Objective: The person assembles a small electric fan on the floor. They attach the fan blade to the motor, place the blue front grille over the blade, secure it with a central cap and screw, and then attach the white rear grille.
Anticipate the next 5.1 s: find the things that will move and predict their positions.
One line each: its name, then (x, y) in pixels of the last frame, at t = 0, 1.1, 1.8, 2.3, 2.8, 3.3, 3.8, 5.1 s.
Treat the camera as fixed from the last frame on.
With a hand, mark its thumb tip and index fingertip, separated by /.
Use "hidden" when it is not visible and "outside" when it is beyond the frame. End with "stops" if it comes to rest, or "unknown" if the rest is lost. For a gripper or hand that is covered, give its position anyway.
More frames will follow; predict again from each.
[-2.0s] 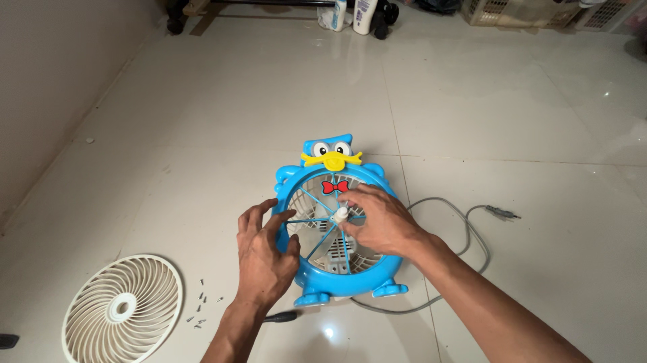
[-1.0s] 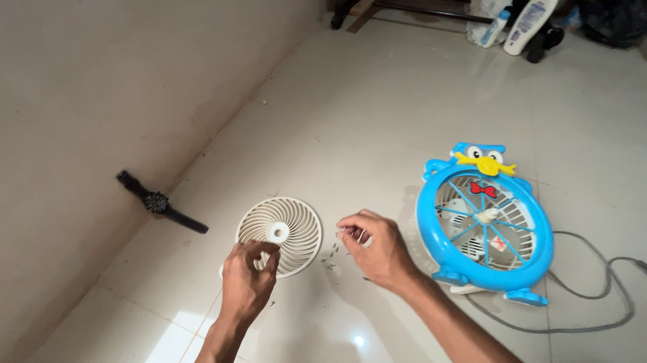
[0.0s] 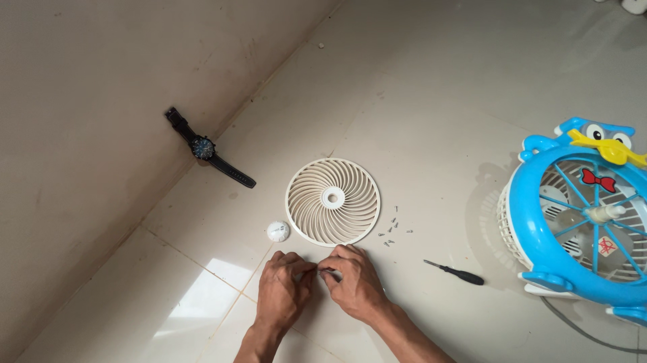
small metal screw: hidden (589, 202) outside outside (646, 213) outside outside hidden
left hand: (309, 273)/(313, 266) (562, 206)/(553, 198) (626, 217)/(623, 209) (619, 218)/(617, 211) (618, 217)/(613, 209) (634, 219)/(632, 212) (642, 220)/(643, 215) (644, 223)/(643, 218)
right hand: (324, 275)/(321, 270) outside outside outside outside outside outside outside

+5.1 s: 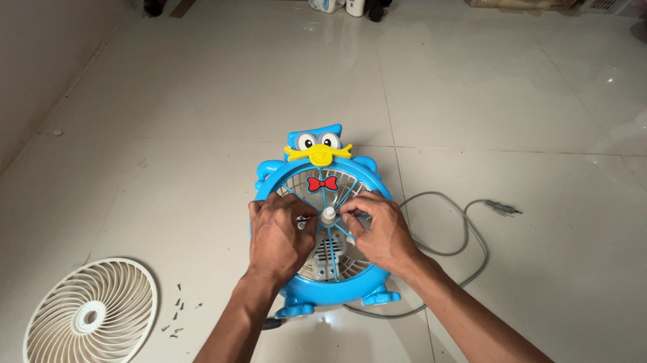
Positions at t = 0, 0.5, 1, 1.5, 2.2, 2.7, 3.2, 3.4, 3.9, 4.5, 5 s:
black-handled screwdriver: (271, 325) (271, 325) (271, 325) (271, 325) (271, 325) (266, 318) (246, 327) (242, 305) (316, 202) (371, 187) (355, 193)
left hand: (315, 222)/(316, 218) (318, 221)/(320, 218) (317, 226)/(320, 219) (265, 228)/(262, 201) (173, 342)/(180, 309) outside/(193, 353) outside/(177, 352) (155, 344)/(159, 330) (233, 238)/(239, 231) (324, 260)/(310, 215) (317, 266)/(296, 221)
right hand: (347, 219)/(344, 214) (343, 221)/(341, 216) (346, 221)/(343, 215) (331, 218)/(328, 198) outside/(227, 362) (255, 362)/(253, 334) outside outside/(222, 348) (311, 245)/(304, 225) (376, 205)/(375, 180) (370, 208)/(366, 192)

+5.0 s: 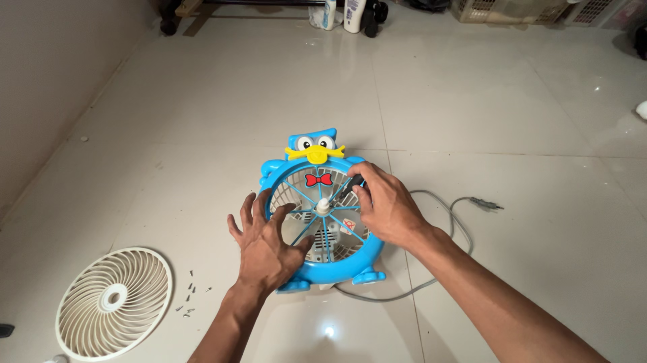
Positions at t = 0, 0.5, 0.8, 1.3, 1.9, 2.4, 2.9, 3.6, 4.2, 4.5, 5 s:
black-handled screwdriver: (350, 186) (350, 186) (348, 187) (347, 187) (334, 190) (343, 184) (344, 183) (340, 188) (342, 186) (339, 191) (342, 187)
left hand: (313, 244)/(295, 205) (311, 246)/(289, 200) (314, 247)/(287, 196) (316, 247)/(287, 197) (312, 251)/(287, 196) (312, 252)/(288, 197) (312, 251)/(289, 197) (311, 253)/(292, 199) (308, 252)/(291, 200) (302, 251)/(291, 205) (300, 253)/(290, 207)
right hand: (359, 190)/(355, 176) (356, 189)/(350, 174) (354, 192)/(346, 181) (356, 192)/(347, 180) (334, 186)/(338, 181) (333, 177)/(341, 175) (339, 177)/(337, 172) (343, 182)/(351, 184) (347, 186)/(353, 179) (347, 194)/(349, 184) (334, 191)/(345, 181)

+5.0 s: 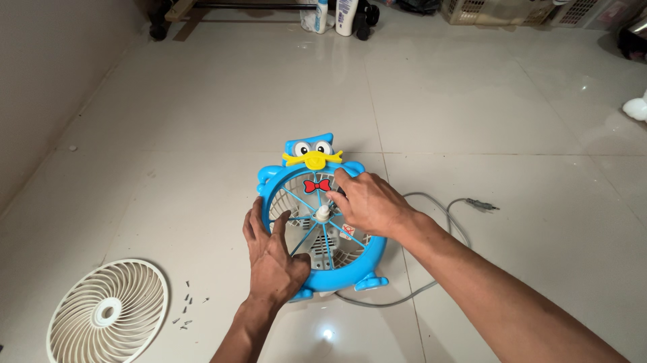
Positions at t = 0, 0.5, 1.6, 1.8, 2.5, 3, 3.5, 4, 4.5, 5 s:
black-handled screwdriver: (338, 192) (338, 192) (342, 184) (331, 178) (318, 191) (316, 196) hidden hidden hidden hidden
left hand: (297, 260)/(287, 213) (297, 260)/(287, 213) (296, 258)/(285, 210) (293, 256)/(283, 208) (293, 257)/(273, 202) stops
right hand: (331, 197)/(342, 187) (329, 194)/(343, 186) (341, 183)/(346, 178) (325, 185)/(329, 172) (314, 199)/(315, 189) (307, 196)/(319, 190) (312, 191)/(315, 188) (310, 192)/(314, 188) (312, 195)/(316, 189) (310, 195)/(319, 189)

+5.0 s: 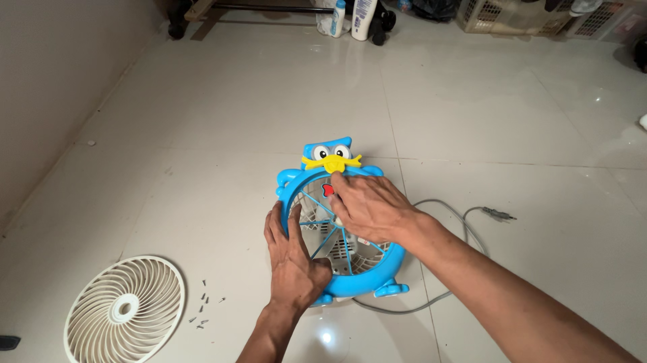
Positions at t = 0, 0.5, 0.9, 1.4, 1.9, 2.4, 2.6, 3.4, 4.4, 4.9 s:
black-handled screwdriver: hidden (341, 198) (337, 197) (339, 199) (339, 198) (339, 198) (339, 198) (355, 177) (176, 302) (196, 354)
left hand: (318, 261)/(297, 205) (318, 262)/(296, 207) (317, 262)/(298, 206) (316, 260)/(296, 205) (317, 262)/(297, 207) (319, 261)/(299, 205) (319, 263)/(299, 207) (290, 229)/(283, 206) (89, 347)/(93, 339) outside
right hand: (336, 199)/(344, 194) (333, 197)/(345, 193) (338, 205)/(344, 194) (343, 209)/(346, 198) (335, 204)/(343, 194) (334, 206)/(343, 193) (332, 205)/(345, 194) (350, 181)/(352, 173) (167, 325)/(162, 309) outside/(190, 358)

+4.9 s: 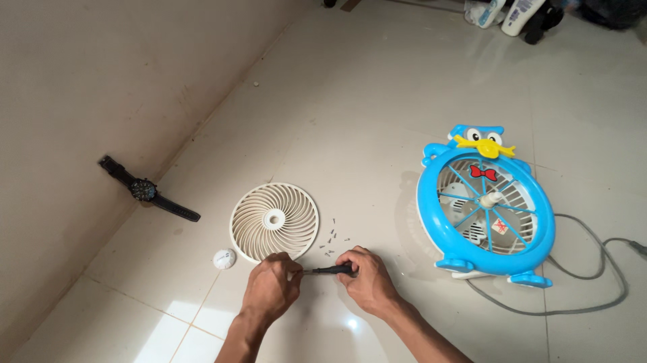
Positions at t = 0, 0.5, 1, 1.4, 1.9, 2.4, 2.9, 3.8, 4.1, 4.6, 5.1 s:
round white spiral fan grille: (274, 222) (274, 222) (274, 222) (277, 220) (281, 220) (284, 220) (277, 202) (296, 214) (297, 211) (326, 155) (457, 121)
left hand: (297, 275)/(300, 274) (292, 282)/(296, 282) (264, 250)/(248, 216) (266, 252)/(232, 201) (266, 249)/(234, 202) (263, 235)/(232, 206) (248, 218)/(224, 187) (250, 188)/(237, 175) (248, 185)/(245, 175) (268, 155)/(260, 137) (426, 123)/(412, 88)
right hand: (339, 280)/(340, 268) (335, 283)/(337, 272) (329, 236)/(334, 224) (305, 213)/(314, 194) (307, 206)/(316, 194) (315, 201)/(318, 193) (313, 185)/(313, 171) (331, 190)/(326, 178) (334, 187)/(329, 174) (383, 143)/(382, 126) (573, 112)/(570, 92)

